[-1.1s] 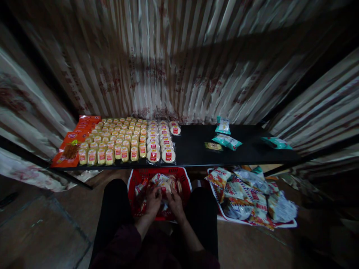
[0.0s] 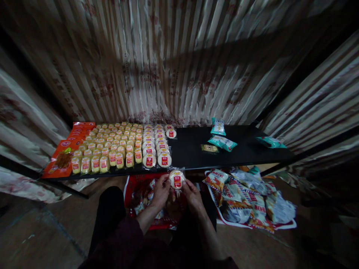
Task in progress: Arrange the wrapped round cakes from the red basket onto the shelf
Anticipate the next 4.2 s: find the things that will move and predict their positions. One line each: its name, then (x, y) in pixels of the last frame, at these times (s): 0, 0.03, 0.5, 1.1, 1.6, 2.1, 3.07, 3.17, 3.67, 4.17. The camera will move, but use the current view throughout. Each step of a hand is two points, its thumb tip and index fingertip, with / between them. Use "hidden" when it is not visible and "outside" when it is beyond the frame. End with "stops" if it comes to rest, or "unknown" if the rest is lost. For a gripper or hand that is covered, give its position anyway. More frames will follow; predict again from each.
wrapped round white cake with red label: (177, 179) (178, 179) (181, 169) (184, 150) (180, 140) (175, 137) stops
left hand: (170, 180)/(172, 177) (171, 179)/(172, 176) (173, 171)/(174, 167) (179, 159)/(180, 149) (181, 147)/(181, 139) (179, 145)/(182, 142) unknown
right hand: (183, 182)/(179, 178) (183, 181)/(180, 177) (187, 172)/(185, 167) (188, 151)/(188, 149) (183, 141)/(183, 139) (177, 140)/(177, 138) stops

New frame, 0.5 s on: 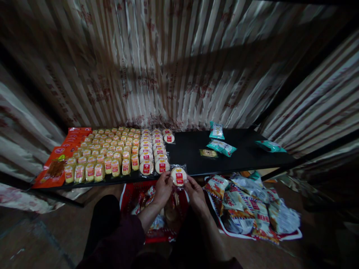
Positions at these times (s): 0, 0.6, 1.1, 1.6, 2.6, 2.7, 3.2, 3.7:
wrapped round white cake with red label: (179, 176) (182, 155) (178, 145) (173, 142) stops
left hand: (171, 178)/(172, 173) (177, 165)/(178, 155) (179, 152)/(179, 144) (177, 150)/(180, 147) unknown
right hand: (185, 179)/(183, 174) (186, 157)/(186, 155) (181, 146)/(181, 144) (175, 145)/(175, 142) stops

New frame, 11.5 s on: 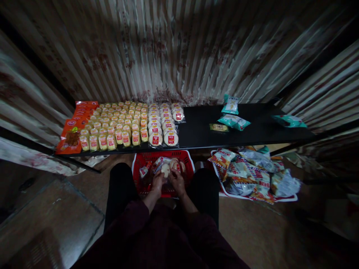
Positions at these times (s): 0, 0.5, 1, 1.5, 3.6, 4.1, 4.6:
wrapped round white cake with red label: (165, 170) (170, 169) (177, 169) (183, 161) (181, 120) stops
left hand: (164, 173)/(164, 171) (168, 177)/(169, 172) (174, 175)/(172, 171) (177, 168)/(177, 164) (189, 128)/(192, 126) (189, 128)/(191, 126) (190, 128)/(194, 128)

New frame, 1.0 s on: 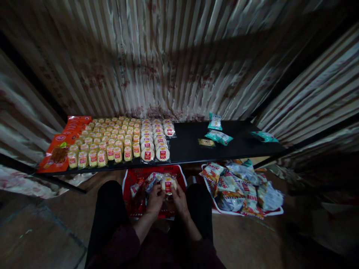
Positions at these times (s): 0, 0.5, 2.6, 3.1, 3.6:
wrapped round white cake with red label: (168, 185) (174, 177) (172, 135) stops
left hand: (165, 191)/(163, 187) (169, 184)/(168, 179) (179, 143)/(182, 141) (179, 143)/(180, 141) (179, 143)/(183, 143)

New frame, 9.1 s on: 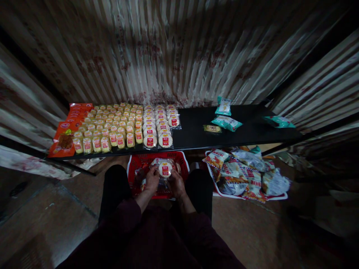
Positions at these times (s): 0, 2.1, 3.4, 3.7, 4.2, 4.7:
wrapped round white cake with red label: (165, 170) (160, 172) (174, 167) (177, 167) (182, 158) (184, 147)
left hand: (160, 171)/(160, 167) (159, 171)/(160, 171) (170, 172)/(169, 167) (172, 171)/(171, 167) (177, 162)/(177, 159) (178, 152)/(179, 147)

